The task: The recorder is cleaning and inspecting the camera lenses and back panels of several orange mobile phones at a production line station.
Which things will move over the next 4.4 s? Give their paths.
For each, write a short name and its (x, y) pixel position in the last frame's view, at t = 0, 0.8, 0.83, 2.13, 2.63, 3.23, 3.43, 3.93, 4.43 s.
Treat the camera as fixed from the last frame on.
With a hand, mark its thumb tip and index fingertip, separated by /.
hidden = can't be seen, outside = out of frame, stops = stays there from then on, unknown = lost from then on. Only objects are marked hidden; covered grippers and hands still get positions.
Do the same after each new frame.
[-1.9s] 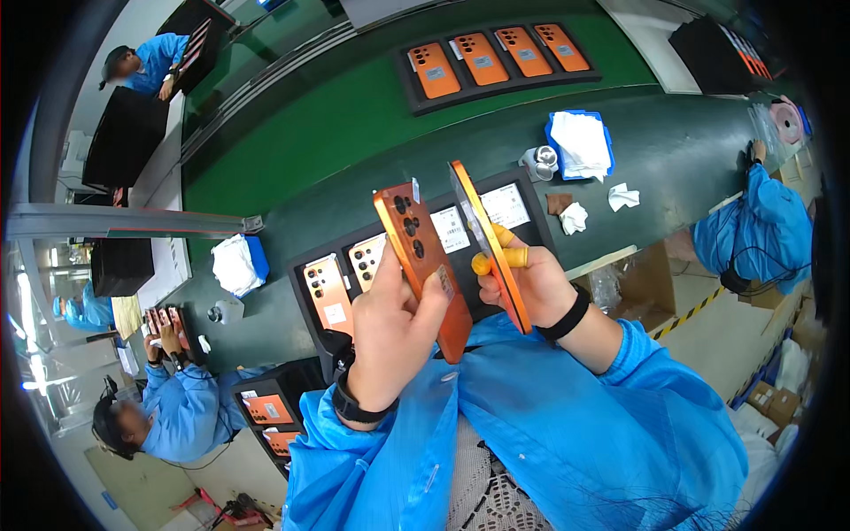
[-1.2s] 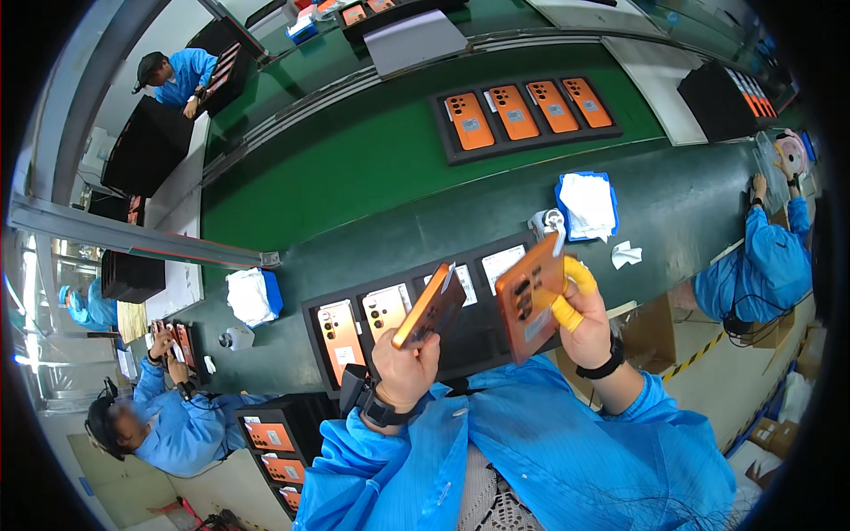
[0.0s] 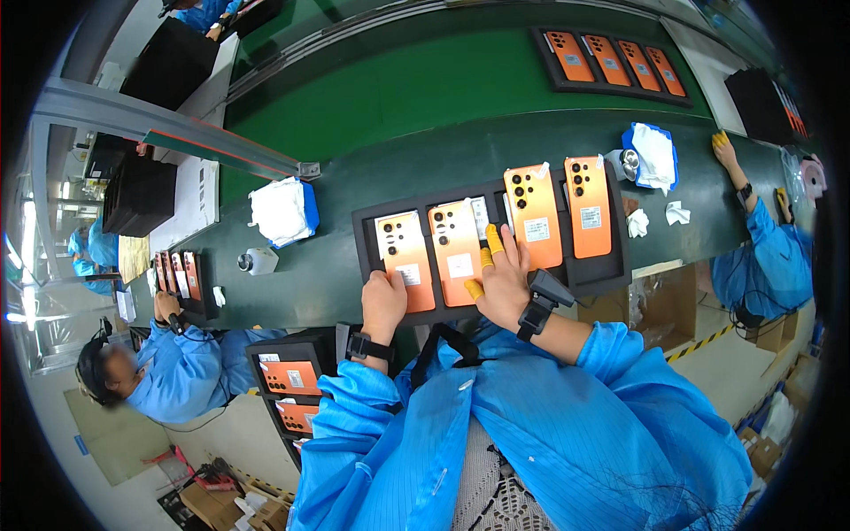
orange phone: (405, 260) (382, 265) (378, 265) (376, 270) (371, 285) (379, 262) (381, 252) (376, 247) (400, 239)
orange phone: (457, 252) (429, 264) (428, 263) (453, 278) (466, 264) (473, 261) (471, 250) (485, 225) (467, 224)
left hand: (395, 271)/(385, 278) (366, 279)/(372, 267) (365, 281)/(372, 266) (354, 289)/(368, 270) (357, 291)/(363, 273) (387, 282)/(377, 252) (385, 275)/(370, 244) (369, 271)/(365, 259) (389, 253)/(380, 243)
right hand: (473, 287)/(484, 269) (437, 286)/(453, 251) (439, 284)/(454, 250) (492, 254)/(466, 248) (497, 262)/(467, 243) (499, 259)/(475, 274) (500, 258)/(476, 246) (514, 246)/(519, 209) (485, 248)/(494, 242)

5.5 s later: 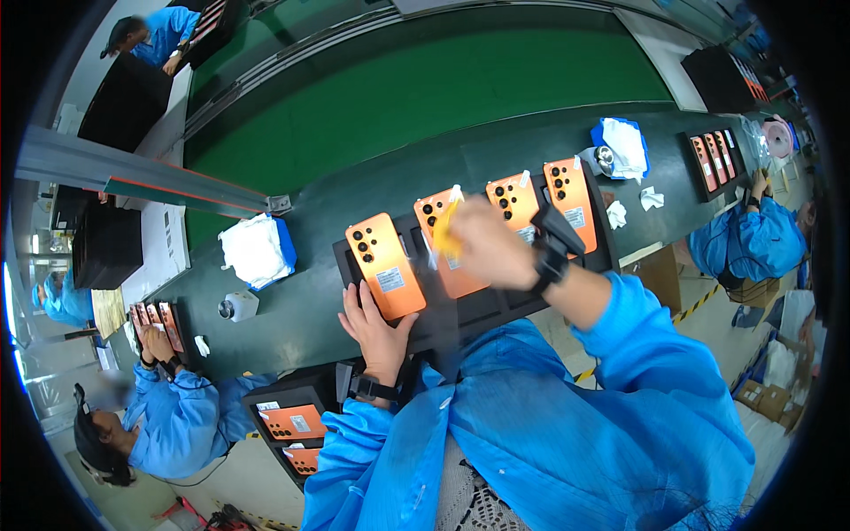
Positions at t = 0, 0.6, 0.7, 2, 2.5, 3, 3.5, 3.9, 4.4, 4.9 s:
clear protective films: (441, 295) (424, 310) (438, 336) (566, 225) (554, 215) (649, 288) (644, 283) (636, 290) (640, 287) (629, 283)
left hand: (413, 316)/(362, 285) (442, 297)/(398, 267) (441, 298)/(396, 268) (511, 283)/(469, 238) (551, 267)/(526, 209) (547, 266)/(523, 205) (535, 264)/(529, 204) (536, 265)/(530, 204) (535, 267)/(526, 210) (536, 267)/(525, 216)
right hand: (454, 256)/(448, 248) (445, 286)/(438, 273) (454, 303)/(443, 291) (578, 179)/(567, 164) (565, 172)/(553, 159) (677, 262)/(669, 250) (664, 295)/(664, 294) (653, 295)/(654, 291) (659, 288)/(661, 289) (649, 289)/(647, 294)

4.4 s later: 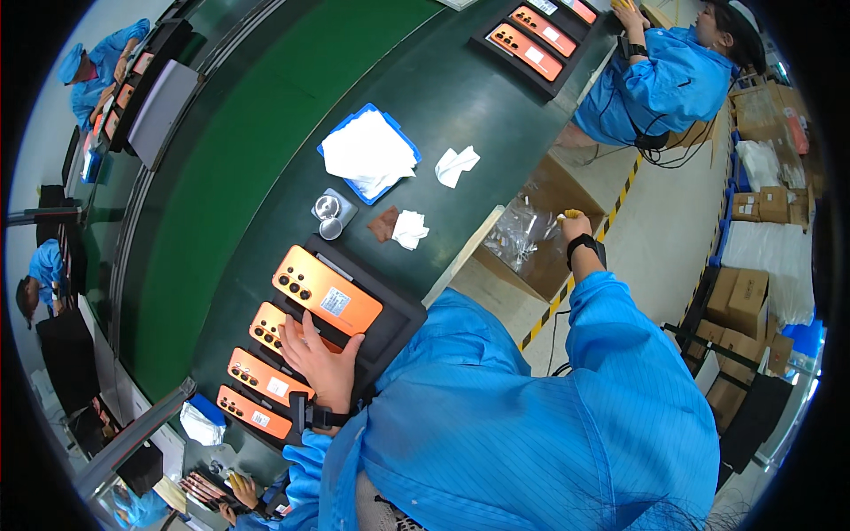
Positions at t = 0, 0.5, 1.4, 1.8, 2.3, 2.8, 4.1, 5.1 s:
clear protective films: (534, 231) (523, 229) (517, 233) hidden hidden hidden hidden hidden
small white wipe: (410, 230) (410, 230) (410, 230) (410, 230) (403, 222) (336, 204) (307, 287) (304, 285)
right hand: (560, 216)/(566, 212) (553, 219)/(555, 222) (553, 218)/(568, 203) (459, 220)/(455, 209) (423, 226)/(403, 214) (357, 210)/(354, 209) (328, 290)/(311, 285) (326, 280)/(315, 280)

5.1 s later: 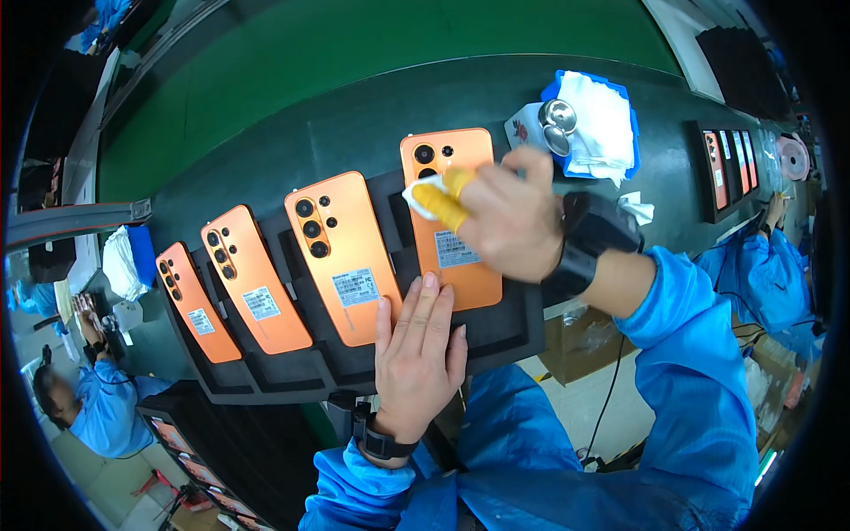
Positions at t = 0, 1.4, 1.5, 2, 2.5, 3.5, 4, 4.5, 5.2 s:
small white wipe: (422, 196) (447, 145) (452, 164) (471, 175) (460, 215) (481, 276) stops
left hand: (454, 331)/(444, 287) (453, 333)/(443, 286) (454, 333)/(444, 286) (448, 335)/(440, 288) (445, 335)/(439, 289) (438, 336)/(432, 293) (424, 334)/(420, 294) (424, 332)/(420, 295) (429, 333)/(427, 293)
right hand: (461, 215)/(448, 204) (469, 182)/(473, 182) (471, 204)/(473, 201) (497, 204)/(483, 178) (484, 241)/(474, 224) (507, 297)/(508, 262) (587, 227)/(583, 206) (566, 260)/(559, 244) (547, 233)/(540, 217)

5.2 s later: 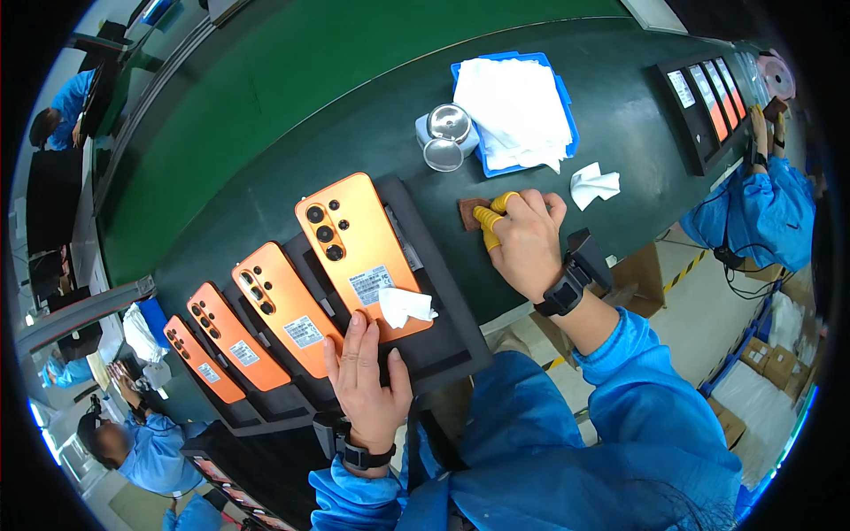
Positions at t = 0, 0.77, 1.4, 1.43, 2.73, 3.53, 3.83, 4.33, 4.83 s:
small brown cloth: (473, 212) (485, 185) (526, 174) (531, 172) (349, 216) stops
folded white wipe: (497, 232) (475, 238) stops
right hand: (497, 233)/(485, 219) (498, 218)/(494, 208) (540, 177)/(538, 161) (549, 167)/(547, 150) (397, 249)/(389, 243) (395, 246)/(369, 231) (395, 248)/(364, 230) (393, 252)/(362, 233) (393, 258)/(388, 252)

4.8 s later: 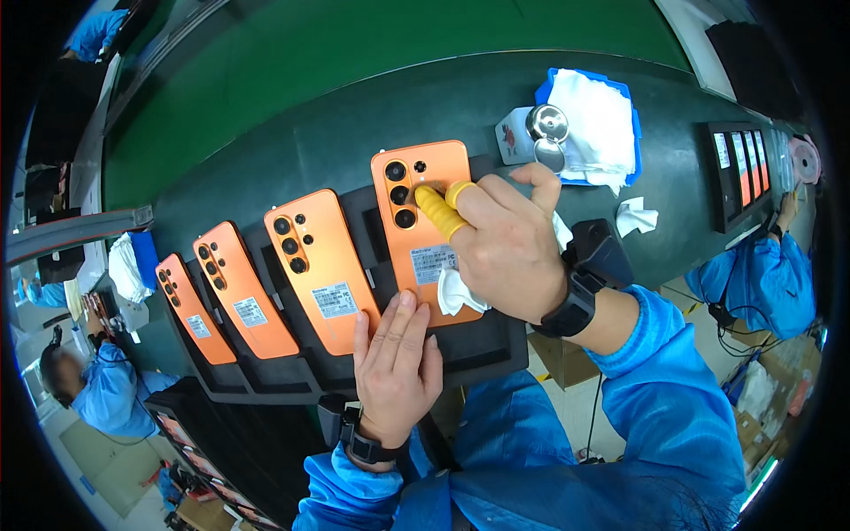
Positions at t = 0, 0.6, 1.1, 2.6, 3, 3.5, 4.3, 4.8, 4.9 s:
small brown cloth: (428, 191) (419, 176) (452, 190) (554, 123) (546, 120) (560, 152) (431, 197) (429, 200) (438, 207)
right hand: (458, 241)/(452, 233) (450, 237)/(430, 209) (478, 241)/(473, 231) (585, 166)/(562, 141) (578, 164)/(560, 146) (607, 169)/(573, 138) (463, 238)/(439, 206) (461, 240)/(441, 217) (465, 244)/(445, 217)

